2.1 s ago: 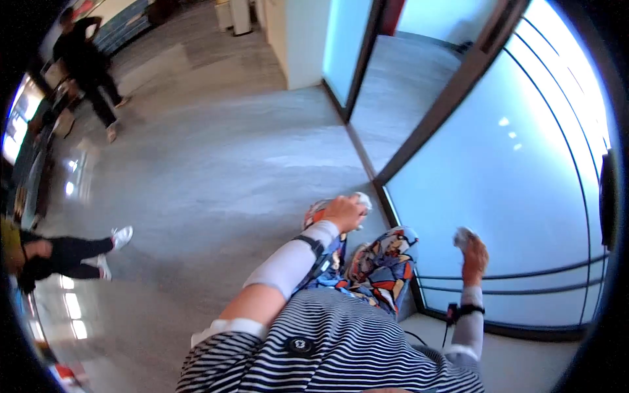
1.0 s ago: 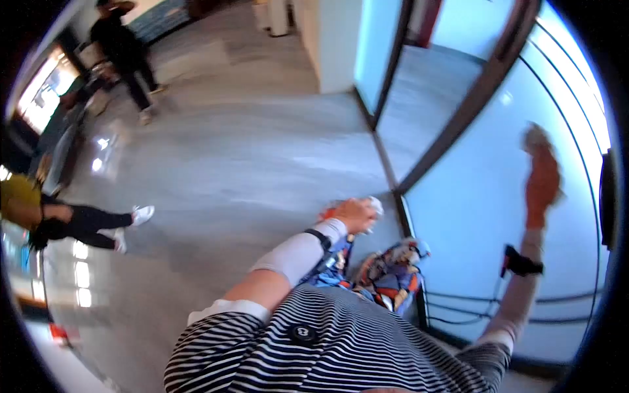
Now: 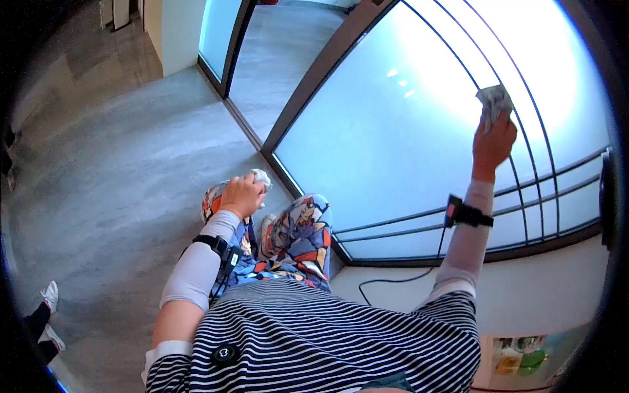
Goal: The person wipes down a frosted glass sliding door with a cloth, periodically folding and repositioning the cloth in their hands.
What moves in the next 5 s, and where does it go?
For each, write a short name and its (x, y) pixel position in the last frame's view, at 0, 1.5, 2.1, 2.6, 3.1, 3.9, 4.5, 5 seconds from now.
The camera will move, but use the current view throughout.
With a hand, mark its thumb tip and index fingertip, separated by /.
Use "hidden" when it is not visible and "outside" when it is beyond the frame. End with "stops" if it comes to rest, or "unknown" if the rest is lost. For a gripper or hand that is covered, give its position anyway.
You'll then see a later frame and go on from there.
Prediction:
grey cleaning cloth: (494, 103) (521, 187) (388, 195) (525, 217) (404, 215) (510, 220) (390, 248) (410, 224)
crumpled white cloth: (260, 180) (273, 182) (276, 184) (275, 184) (277, 186) (277, 190) (287, 187) (284, 187)
left hand: (263, 196)/(259, 193) (274, 197)/(271, 193) (276, 198)/(272, 195) (275, 197)/(271, 194) (276, 199)/(273, 195) (277, 200)/(273, 196) (286, 198)/(282, 195) (283, 199)/(279, 195)
right hand: (483, 114)/(500, 108) (506, 199)/(524, 194) (394, 205)/(394, 195) (510, 226)/(527, 223) (408, 227)/(410, 218) (497, 225)/(500, 227) (388, 241)/(389, 239) (423, 224)/(420, 216)

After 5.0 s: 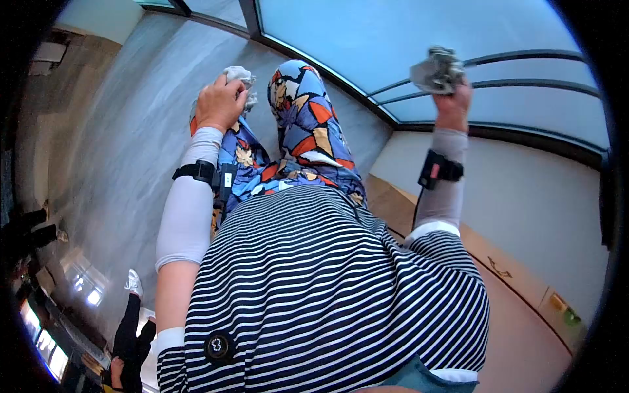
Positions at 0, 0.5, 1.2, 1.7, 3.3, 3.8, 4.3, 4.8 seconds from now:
grey cleaning cloth: (439, 71) (457, 85) (390, 113) (349, 79) (317, 49) (389, 117) (317, 39) outside
crumpled white cloth: (240, 81) (236, 84) (241, 76) (248, 65) (251, 55) (250, 54) (250, 50) (249, 45)
left hand: (245, 93)/(240, 92) (239, 95)/(235, 94) (244, 86)/(239, 87) (252, 76)/(247, 76) (256, 71)/(252, 69) (256, 70)/(251, 69) (256, 65)/(251, 65) (258, 63)/(252, 63)
right hand: (458, 70)/(450, 58) (467, 80)/(473, 79) (391, 107)/(389, 106) (353, 71)/(349, 72) (320, 49)/(319, 47) (394, 110)/(390, 111) (319, 36)/(319, 38) outside

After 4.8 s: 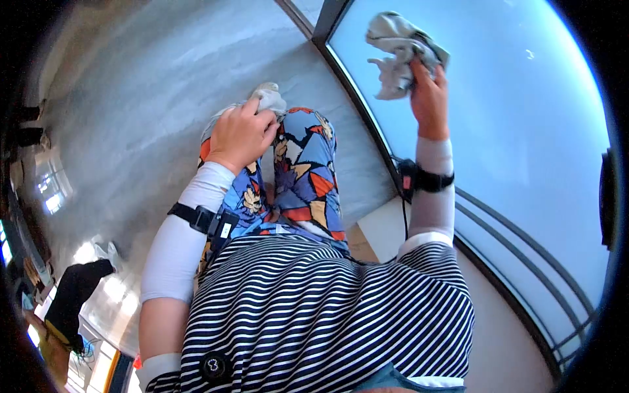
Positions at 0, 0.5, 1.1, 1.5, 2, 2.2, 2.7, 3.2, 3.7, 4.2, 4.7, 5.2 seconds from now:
grey cleaning cloth: (403, 51) (525, 220) (354, 238) (278, 196) (286, 179) (283, 183) (253, 195) (218, 69) hidden hidden hidden hidden
crumpled white cloth: (268, 101) (261, 114) (318, 159) hidden hidden hidden (334, 172) (336, 165) (327, 173) (334, 173) (330, 169) (332, 165)
left hand: (274, 126)/(268, 123) (266, 138)/(261, 133) (314, 242)/(328, 160) (294, 213)/(305, 180) (261, 177)/(282, 171) (270, 178)/(285, 173) (230, 179)/(256, 178) (213, 58)/(225, 47) unknown
right hand: (414, 62)/(409, 53) (528, 239)/(540, 228) (363, 245)/(355, 214) (269, 246)/(286, 211) (320, 178)/(294, 161) (306, 182)/(290, 170) (358, 167)/(332, 155) (337, 168)/(349, 154) (333, 177)/(343, 165) (335, 177)/(348, 165) (332, 174)/(346, 162) (331, 171)/(344, 160)

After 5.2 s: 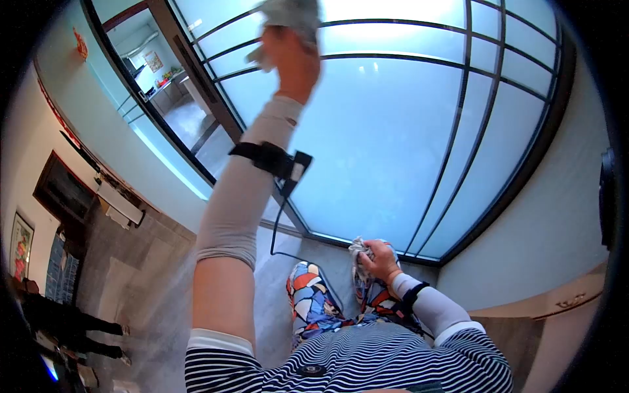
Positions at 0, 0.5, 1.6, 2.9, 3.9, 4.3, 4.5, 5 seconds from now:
grey cleaning cloth: (289, 22) (212, 3) outside (443, 119) (458, 83) (469, 12) (484, 126) outside
left hand: (311, 37)/(292, 22) (233, 13)/(223, 8) outside (434, 121)/(464, 129) (456, 96)/(489, 95) (485, 38)/(492, 21) (479, 138)/(506, 139) unknown

